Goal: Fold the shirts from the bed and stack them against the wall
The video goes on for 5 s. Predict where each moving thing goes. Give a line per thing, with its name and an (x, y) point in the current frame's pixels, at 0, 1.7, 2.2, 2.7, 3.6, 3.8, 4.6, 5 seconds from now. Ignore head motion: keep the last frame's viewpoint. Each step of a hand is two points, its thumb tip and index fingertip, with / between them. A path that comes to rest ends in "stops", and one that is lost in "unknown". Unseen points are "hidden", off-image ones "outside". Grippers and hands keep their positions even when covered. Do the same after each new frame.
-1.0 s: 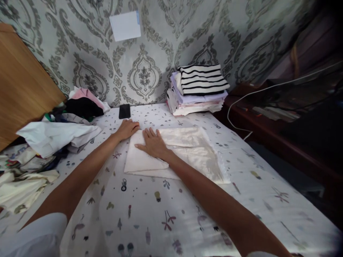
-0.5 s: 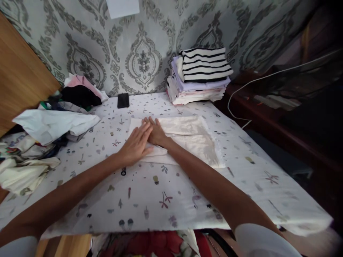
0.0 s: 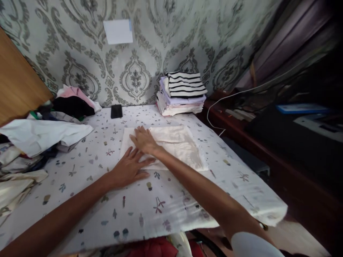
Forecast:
cream shirt: (165, 148) (179, 143) (182, 146) (181, 150) (178, 151) (175, 150) (174, 149) (174, 147)
left hand: (150, 174)/(155, 160) (186, 135)/(180, 126) (194, 144)/(188, 132) (195, 149)/(188, 138) (173, 132)/(174, 134) (168, 124)/(165, 126) (161, 121)/(161, 123) (172, 175)/(172, 177)

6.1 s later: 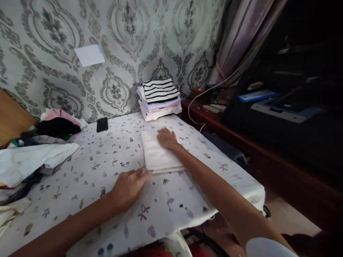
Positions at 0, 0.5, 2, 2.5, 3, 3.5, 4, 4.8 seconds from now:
cream shirt: (161, 151) (158, 152) (157, 88) (158, 85) stops
bluish-white garment: (32, 160) (32, 160) (32, 160) (32, 160) (32, 160) (32, 160) outside hidden
left hand: (143, 179)/(149, 174) (142, 152)/(140, 150) unknown
right hand: (158, 134)/(157, 131) (164, 134)/(166, 131) (156, 85)/(156, 87) (158, 84)/(157, 83) (158, 83)/(156, 81) (136, 148)/(129, 147) (129, 157)/(122, 155) (129, 157)/(124, 156)

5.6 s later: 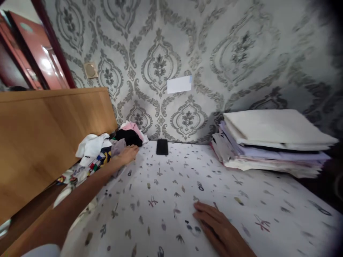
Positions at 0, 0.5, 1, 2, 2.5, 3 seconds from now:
white T-shirt with small black logo: (144, 138) (137, 132) (145, 139) (258, 240) outside (185, 248)
left hand: (134, 153)/(137, 153) (136, 138)/(135, 138) unknown

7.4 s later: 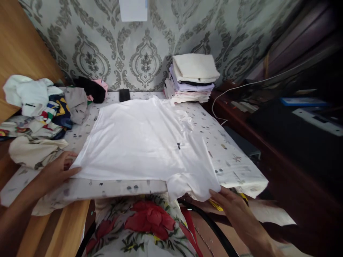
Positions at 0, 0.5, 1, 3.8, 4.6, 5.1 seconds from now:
white T-shirt with small black logo: (147, 143) (142, 142) (137, 142) (142, 142) stops
left hand: (83, 166)/(78, 156) (85, 186)/(81, 195) (72, 169)/(69, 175) unknown

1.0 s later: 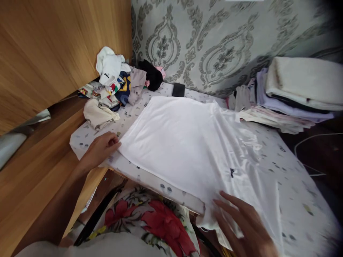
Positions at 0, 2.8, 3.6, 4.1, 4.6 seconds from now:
white T-shirt with small black logo: (190, 146) (178, 144) (182, 141) (182, 142) (183, 137)

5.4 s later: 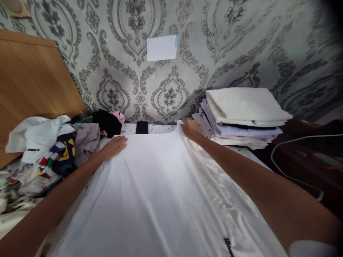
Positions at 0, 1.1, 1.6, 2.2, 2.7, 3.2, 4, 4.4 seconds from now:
white T-shirt with small black logo: (158, 193) (167, 205) (173, 199) (175, 213) (175, 207) (176, 209) (166, 203) (166, 198)
left hand: (125, 144)/(127, 140) (164, 137)/(165, 136) (190, 128)/(189, 128) (179, 153)/(178, 151) (185, 138)/(183, 139) (186, 132)/(185, 130) (146, 150)/(146, 143) (139, 149)/(140, 144)
right hand: (183, 125)/(181, 124) (197, 167)/(191, 163) (197, 166)/(193, 162) (232, 163)/(224, 157) (234, 172)/(230, 170) (240, 177)/(232, 172) (208, 159)/(203, 152) (197, 144)/(189, 139)

